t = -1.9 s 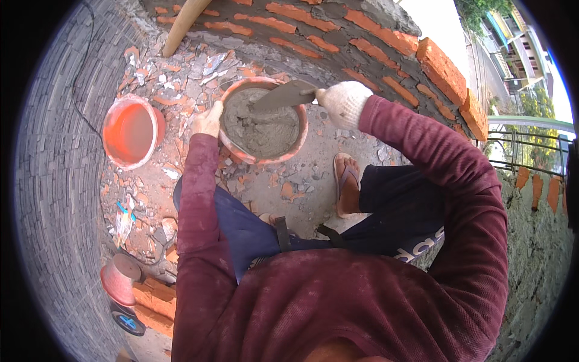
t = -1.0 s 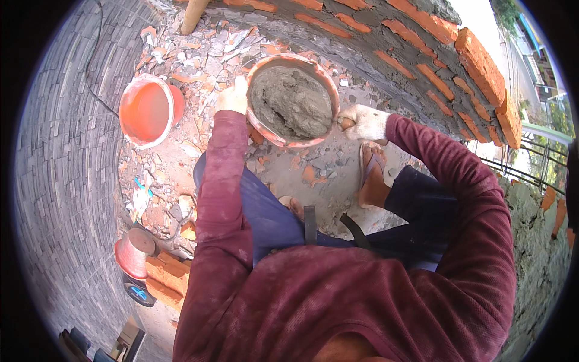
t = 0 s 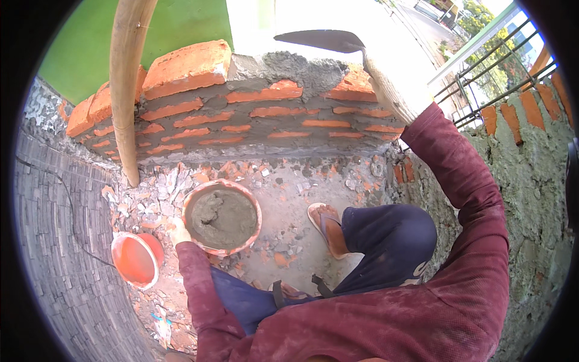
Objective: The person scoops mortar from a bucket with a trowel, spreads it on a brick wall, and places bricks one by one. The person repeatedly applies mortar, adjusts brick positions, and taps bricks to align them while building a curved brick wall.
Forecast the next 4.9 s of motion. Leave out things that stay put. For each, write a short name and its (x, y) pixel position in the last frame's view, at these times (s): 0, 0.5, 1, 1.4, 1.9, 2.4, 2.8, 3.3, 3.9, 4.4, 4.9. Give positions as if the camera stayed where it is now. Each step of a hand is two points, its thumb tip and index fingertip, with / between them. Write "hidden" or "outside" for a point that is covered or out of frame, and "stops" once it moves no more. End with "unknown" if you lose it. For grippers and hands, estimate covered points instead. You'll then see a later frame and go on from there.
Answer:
steel trowel with wooden handle: (333, 41) (342, 85) (306, 84) (330, 82) (338, 48) (357, 55) (334, 92) (320, 163) (249, 217) (241, 221) (355, 86)
left hand: (178, 216)/(179, 213) (173, 222)/(161, 217) (293, 335)/(258, 311) (322, 358)/(291, 336) (339, 361)/(308, 343) outside/(297, 351) outside/(295, 358) outside/(324, 358) outside/(337, 355) outside/(331, 355) (342, 357)/(323, 346)
right hand: (368, 71)/(372, 60) (378, 96)/(369, 115) (327, 122)/(337, 126) (339, 115)/(349, 118) (375, 81)/(371, 68) (395, 82)/(385, 66) (377, 112)/(373, 103) (378, 176)/(372, 161) (265, 219)/(265, 219) (278, 228)/(277, 224) (418, 108)/(409, 101)

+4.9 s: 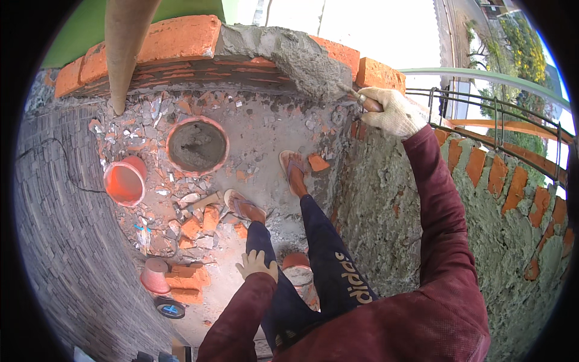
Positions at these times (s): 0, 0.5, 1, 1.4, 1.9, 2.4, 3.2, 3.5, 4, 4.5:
steel trowel with wooden handle: (324, 78) (375, 62) (344, 78) (359, 84) (247, 135) (213, 141) (288, 83) (305, 50) (317, 67) (335, 73)
left hand: (273, 263)/(262, 251) (269, 262)/(257, 250) (272, 262)/(260, 251) (271, 262)/(261, 251) (279, 266)/(269, 258) (287, 265)/(277, 257) (277, 263)/(268, 254) stops
right hand: (368, 115)/(365, 104) (379, 107)/(383, 97) (348, 114)/(356, 115) (366, 113)/(372, 115) (275, 158)/(279, 147) (225, 144)/(225, 141) (315, 134)/(318, 116) (334, 95)/(335, 80) (336, 112)/(340, 100) (362, 106)/(364, 93)

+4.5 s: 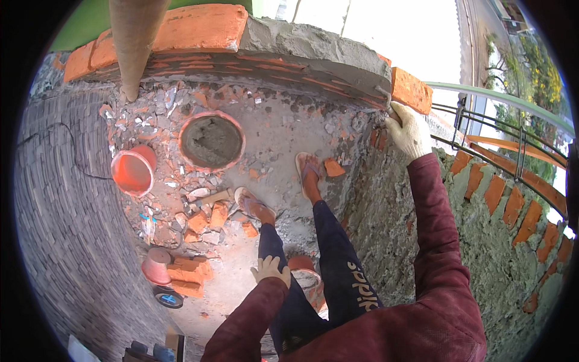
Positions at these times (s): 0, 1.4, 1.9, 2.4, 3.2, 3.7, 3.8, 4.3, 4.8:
steel trowel with wooden handle: (364, 81) (227, 145) (232, 141) (383, 89) (401, 93) (400, 103) (406, 101) (412, 95) (408, 96)
left hand: (286, 268)/(277, 258) (286, 272)/(278, 261) (275, 272)/(267, 260) (265, 264)/(258, 250) (272, 260)/(263, 247) stops
right hand: (389, 119)/(392, 105) (240, 155)/(242, 151) (260, 160)/(261, 155) (417, 140)/(414, 129) (375, 133)/(387, 128) (371, 137)/(389, 129) (374, 138)/(393, 132) (382, 137)/(400, 126) (381, 136)/(390, 129)

